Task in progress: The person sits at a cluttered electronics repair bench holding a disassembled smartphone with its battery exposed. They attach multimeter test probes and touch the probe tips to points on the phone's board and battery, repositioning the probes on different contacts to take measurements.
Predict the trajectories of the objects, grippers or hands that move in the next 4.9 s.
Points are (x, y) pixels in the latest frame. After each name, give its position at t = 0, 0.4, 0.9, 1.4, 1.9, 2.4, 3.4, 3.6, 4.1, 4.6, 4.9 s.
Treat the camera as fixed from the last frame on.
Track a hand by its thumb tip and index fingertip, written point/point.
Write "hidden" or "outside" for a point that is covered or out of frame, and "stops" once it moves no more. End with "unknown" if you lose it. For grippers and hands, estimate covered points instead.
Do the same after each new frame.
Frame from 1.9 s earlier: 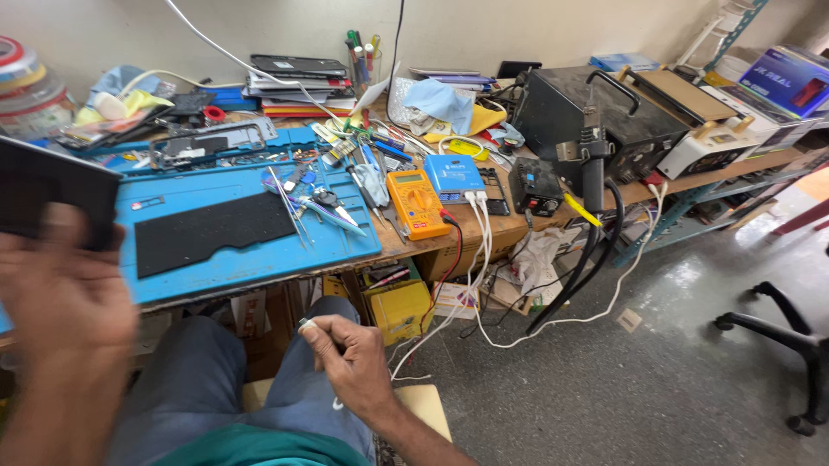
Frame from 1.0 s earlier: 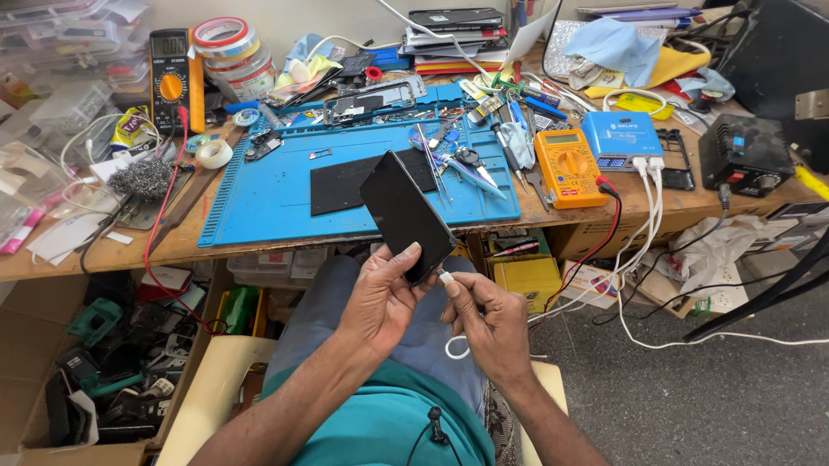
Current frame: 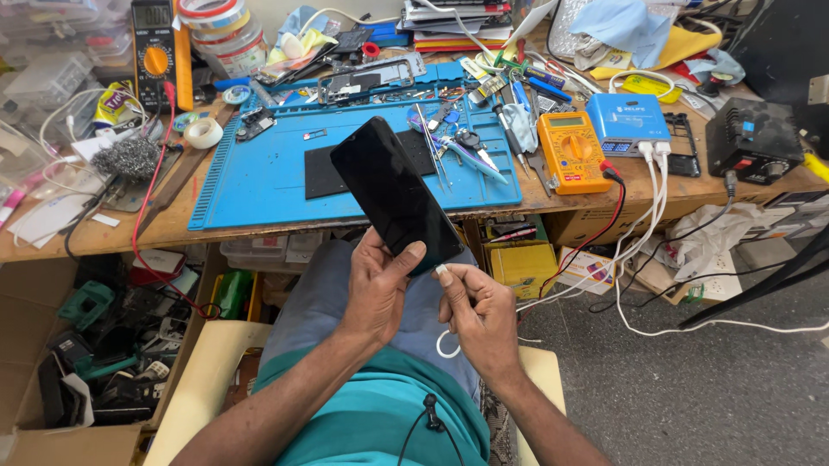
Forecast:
smartphone with exposed battery: (395, 195) (397, 194) (412, 185) (446, 209) (441, 211) (446, 207) (406, 227) (416, 219) (422, 219) (425, 225) (423, 230)
white charging cable: (443, 349) (436, 350) (445, 343) (444, 318) (443, 319) (448, 315) (433, 337) (436, 334) (427, 337) (422, 345) (423, 349)
left hand: (419, 247)/(413, 229) (422, 249)/(418, 224) (433, 239)/(431, 215) (446, 258)/(453, 234) (430, 257)/(430, 255) (431, 259)/(422, 218) (397, 247)/(413, 208) (414, 270)/(416, 222) (422, 281)/(419, 240) (414, 284)/(423, 239) (412, 284)/(423, 245)
right hand: (444, 275)/(432, 277) (443, 275)/(433, 277) (452, 269)/(442, 275) (461, 255)/(462, 238) (457, 257)/(457, 242) (448, 263)/(454, 248) (442, 277)/(435, 273) (450, 273)/(441, 264) (451, 275)/(438, 269) (447, 280)/(437, 271) (446, 281)/(435, 269)

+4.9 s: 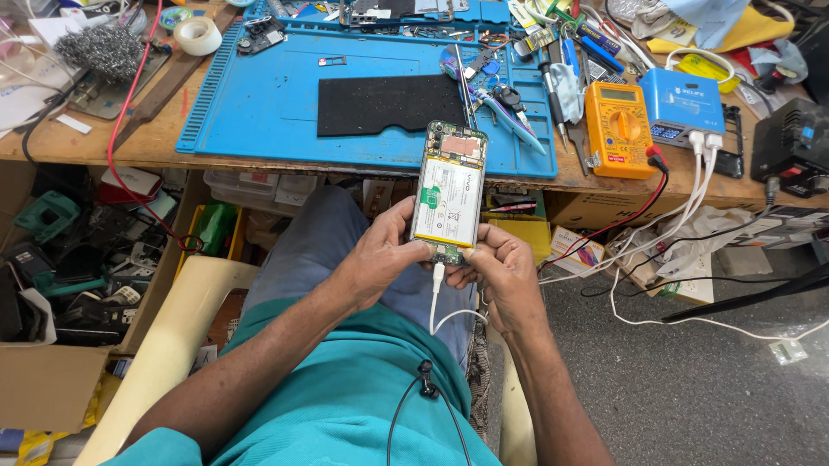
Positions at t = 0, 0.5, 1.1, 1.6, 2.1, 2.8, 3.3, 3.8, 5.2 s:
smartphone with exposed battery: (449, 192) (453, 183) (442, 188) (438, 192) (447, 188) (461, 239) (468, 245) (469, 248) (460, 252)
white charging cable: (433, 318) (436, 317) (416, 310) (416, 310) (422, 310) (439, 341) (437, 342) (435, 344) (446, 337)
left hand: (431, 250)/(447, 209) (420, 242)/(450, 209) (442, 250)/(437, 197) (436, 252)/(431, 214) (443, 246)/(442, 197) (454, 251)/(465, 210) (462, 262)/(468, 218) (464, 268)/(471, 222) (464, 251)/(471, 215)
right hand: (466, 251)/(454, 236) (468, 247)/(456, 230) (450, 252)/(444, 239) (451, 255)/(442, 240) (457, 254)/(448, 233) (502, 232)/(519, 198) (500, 233)/(514, 198) (503, 232)/(516, 194) (493, 220)/(507, 196)

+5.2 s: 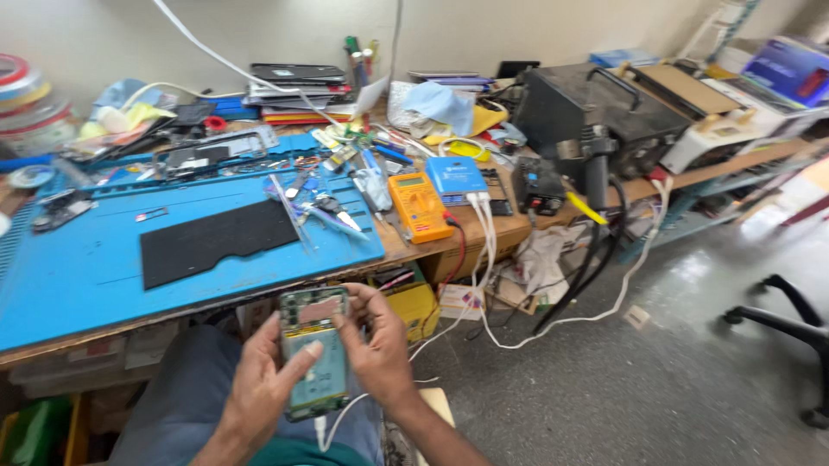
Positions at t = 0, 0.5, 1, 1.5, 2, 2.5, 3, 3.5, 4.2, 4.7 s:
left hand: (320, 350)/(318, 313) (326, 325)/(326, 307) (326, 325)/(326, 309) (328, 326)/(330, 317) (322, 326)/(330, 312) (316, 335)/(323, 297) (315, 331)/(318, 308) (326, 325)/(325, 302) (325, 327)/(327, 308) (326, 329)/(326, 310)

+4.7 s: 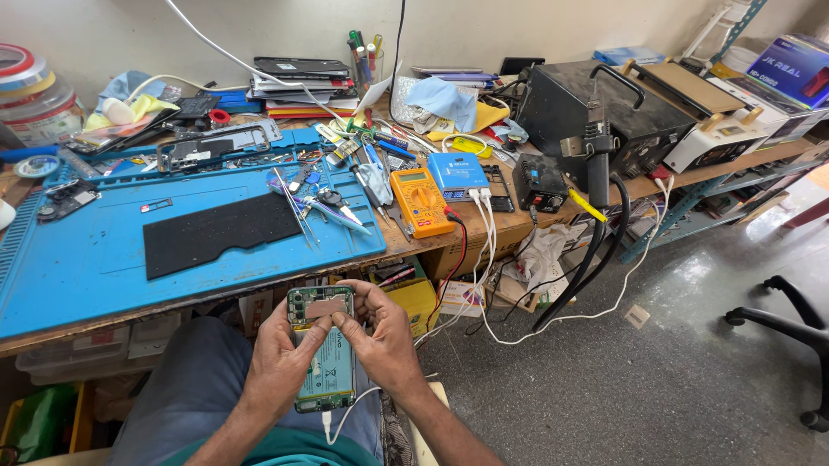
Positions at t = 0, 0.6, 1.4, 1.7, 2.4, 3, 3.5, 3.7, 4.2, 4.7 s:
smartphone with exposed battery: (323, 348) (291, 317) (252, 266) (258, 262) (213, 232) (200, 223) (200, 230) (197, 226) stops
white charging cable: (330, 438) (339, 412) (330, 371) (328, 362) (213, 341) (147, 274) stops
left hand: (327, 321)/(327, 302) (288, 288)/(292, 270) (251, 286)/(257, 262) (249, 285)/(259, 267) (190, 235)/(198, 208) (169, 271)/(174, 216) (164, 274)/(169, 219) (158, 272)/(161, 216) outside outside
right hand: (334, 318)/(338, 286) (314, 337)/(323, 307) (321, 320)/(318, 320) (316, 330)/(310, 335) (316, 288)/(317, 267) (203, 193)/(183, 169) (196, 201)/(176, 177) (197, 191)/(180, 169) (203, 181)/(210, 180) (244, 199)/(261, 195)

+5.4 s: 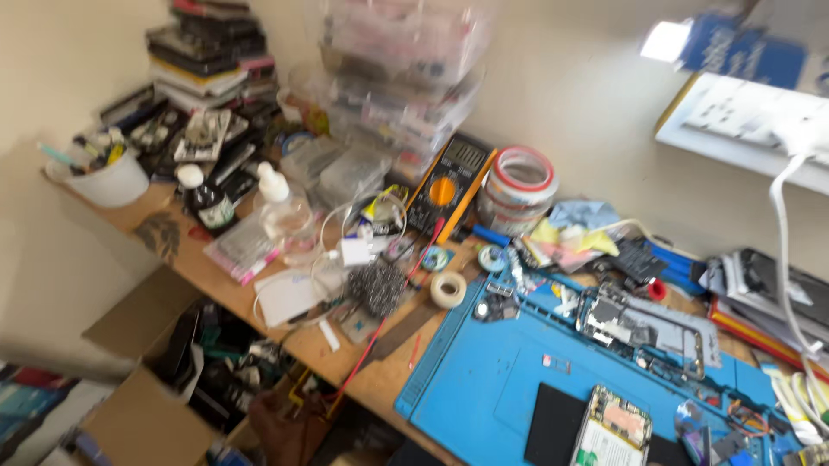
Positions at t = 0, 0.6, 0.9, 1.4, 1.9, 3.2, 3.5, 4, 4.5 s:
red multimeter probe with lead: (345, 386) (292, 424) outside outside outside outside outside outside outside
black multimeter probe with lead: hidden (285, 444) outside outside (559, 366) (584, 427) stops
left hand: (318, 380)/(287, 362) (267, 409)/(301, 436) (270, 384)/(320, 371) outside (610, 404)/(609, 390) (631, 440)/(619, 422) (631, 440)/(620, 421) (632, 441)/(625, 424) (627, 436)/(623, 421)
right hand: (619, 416)/(650, 400) outside/(430, 452) outside outside outside outside/(667, 460) stops

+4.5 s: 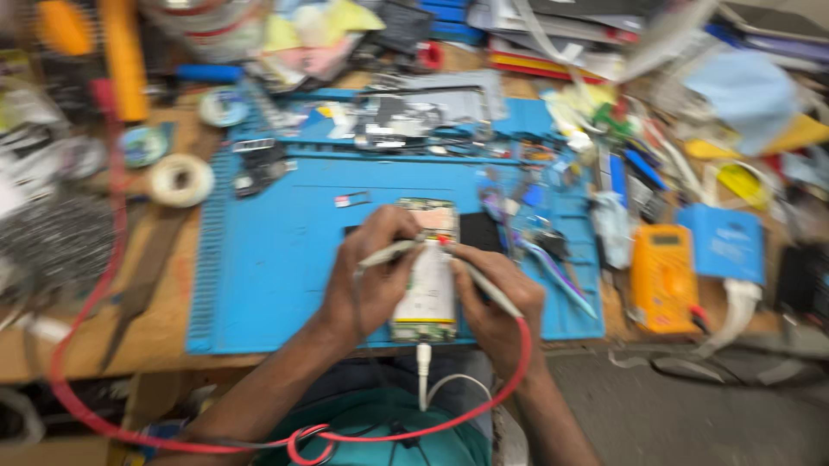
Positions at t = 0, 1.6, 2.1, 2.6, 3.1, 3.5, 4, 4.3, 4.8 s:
red multimeter probe with lead: (483, 281) (109, 392) (514, 253) (501, 267) (493, 261) stops
black multimeter probe with lead: (389, 254) (406, 241) (391, 204) (378, 209) (387, 212) stops
left hand: (420, 245)/(408, 236) (424, 243)/(406, 230) (420, 225)/(416, 217) (418, 228)/(403, 219) (419, 229)/(404, 218) (419, 229)/(407, 220) (421, 229)/(406, 218) stops
right hand: (454, 267)/(457, 247) (450, 212)/(454, 204) (469, 223)/(473, 212) (463, 253)/(466, 238) (455, 248)/(460, 235) stops

